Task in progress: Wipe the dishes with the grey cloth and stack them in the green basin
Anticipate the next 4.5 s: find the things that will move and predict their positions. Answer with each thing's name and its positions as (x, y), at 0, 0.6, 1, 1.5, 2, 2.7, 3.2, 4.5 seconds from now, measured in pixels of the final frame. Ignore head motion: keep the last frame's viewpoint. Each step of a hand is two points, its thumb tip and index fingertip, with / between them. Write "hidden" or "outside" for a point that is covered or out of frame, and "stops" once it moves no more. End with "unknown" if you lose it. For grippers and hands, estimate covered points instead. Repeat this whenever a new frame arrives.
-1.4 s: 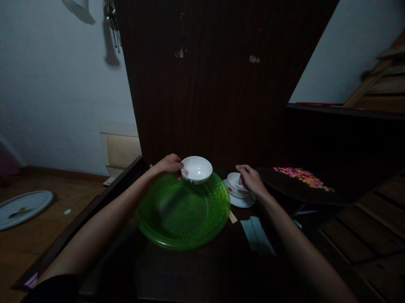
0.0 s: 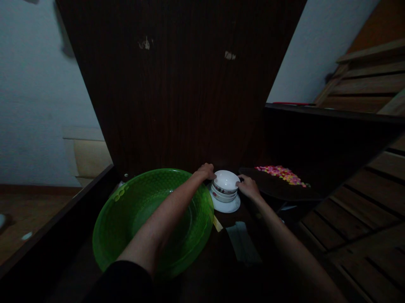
white ceramic bowl: (226, 181) (225, 183) (226, 183) (225, 183) (225, 183) (232, 172) (218, 158) (169, 191)
nested pair of white bowls: (224, 195) (224, 195) (224, 195) (224, 196) (224, 196) (230, 187) (215, 176) (168, 208)
white plate: (225, 205) (225, 205) (225, 205) (225, 205) (225, 205) (230, 196) (215, 186) (163, 221)
right hand: (238, 183)/(234, 179) (236, 183)/(237, 182) (238, 184)/(240, 189) (234, 184)/(234, 188) (233, 188)/(233, 189) (240, 178)/(240, 179) (228, 163)/(227, 164) (177, 196)/(178, 193)

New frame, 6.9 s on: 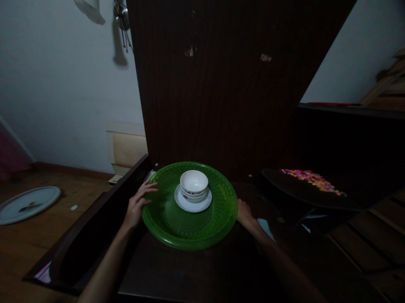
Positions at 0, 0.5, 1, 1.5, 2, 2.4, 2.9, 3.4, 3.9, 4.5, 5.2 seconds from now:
wooden chopsticks: (242, 202) (243, 193) (198, 191) (175, 205) (175, 214) (230, 223) stops
grey cloth: (265, 230) (265, 230) (265, 230) (265, 230) (265, 230) (265, 230) (265, 241) (267, 236) (229, 253) (181, 217) (142, 194)
left hand: (148, 201)/(157, 193) (149, 199)/(156, 193) (179, 181)/(179, 178) (164, 181)/(163, 186) (163, 184)/(164, 187) (163, 184)/(164, 187) (161, 183)/(162, 188) (164, 184)/(164, 189) (218, 221)/(226, 196) (186, 195)/(184, 192) (139, 182)/(140, 184)
right hand: (229, 205)/(229, 205) (241, 193)/(240, 197) (196, 190)/(197, 194) (174, 209)/(176, 207) (172, 219)/(170, 221) (177, 207)/(181, 208) (261, 216)/(267, 222) (267, 222)/(269, 228) (223, 217)/(219, 218) (192, 194)/(192, 189) (225, 197)/(225, 192)

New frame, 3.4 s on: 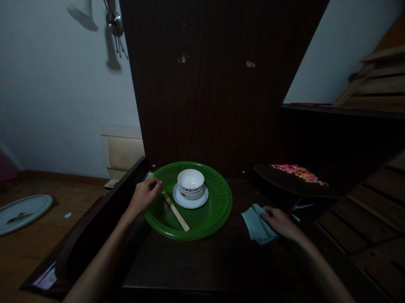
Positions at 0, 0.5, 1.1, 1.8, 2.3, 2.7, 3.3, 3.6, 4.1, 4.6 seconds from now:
grey cloth: (259, 224) (220, 226) (181, 202) (144, 192) (158, 194) (181, 194) (198, 195) (201, 196) (185, 210) (160, 216)
green plastic basin: (188, 203) (188, 203) (188, 203) (188, 204) (201, 205) (225, 205) (241, 206) (245, 206) stops
left hand: (163, 183)/(162, 188) (214, 210)/(220, 188) (184, 189)/(182, 188) (138, 183)/(139, 185) (156, 184)/(155, 186) (178, 184)/(178, 187) (194, 185)/(194, 189) (196, 185)/(196, 189) (183, 198)/(181, 194) (160, 209)/(157, 214)
right hand: (260, 213)/(261, 218) (218, 206)/(215, 209) (189, 189)/(189, 185) (220, 192)/(220, 188) (233, 193)/(232, 190) (252, 194)/(250, 192) (266, 193)/(265, 192) (271, 191)/(275, 194) (200, 189)/(198, 181) (170, 202)/(170, 200)

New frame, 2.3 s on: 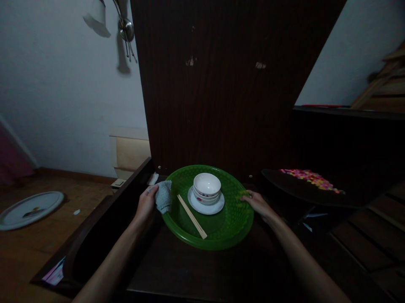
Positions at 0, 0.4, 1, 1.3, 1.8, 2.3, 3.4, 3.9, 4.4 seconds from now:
grey cloth: (164, 196) (186, 198) (203, 200) (207, 200) (191, 214) (167, 219) (172, 182) (169, 181) (166, 181)
green plastic basin: (207, 209) (231, 210) (249, 212) (253, 212) stops
left hand: (161, 185)/(161, 187) (183, 187)/(183, 189) (200, 188)/(199, 192) (202, 188)/(202, 193) (189, 201)/(187, 197) (166, 211)/(162, 217) (167, 179)/(168, 177) (168, 182)/(168, 182) (178, 190)/(178, 182)
right hand: (240, 198)/(238, 195) (260, 199)/(258, 197) (275, 199)/(274, 198) (281, 197)/(285, 200) (207, 193)/(204, 184) (176, 204)/(175, 202) (178, 183)/(175, 180) (174, 192)/(174, 188) (180, 203)/(181, 196)

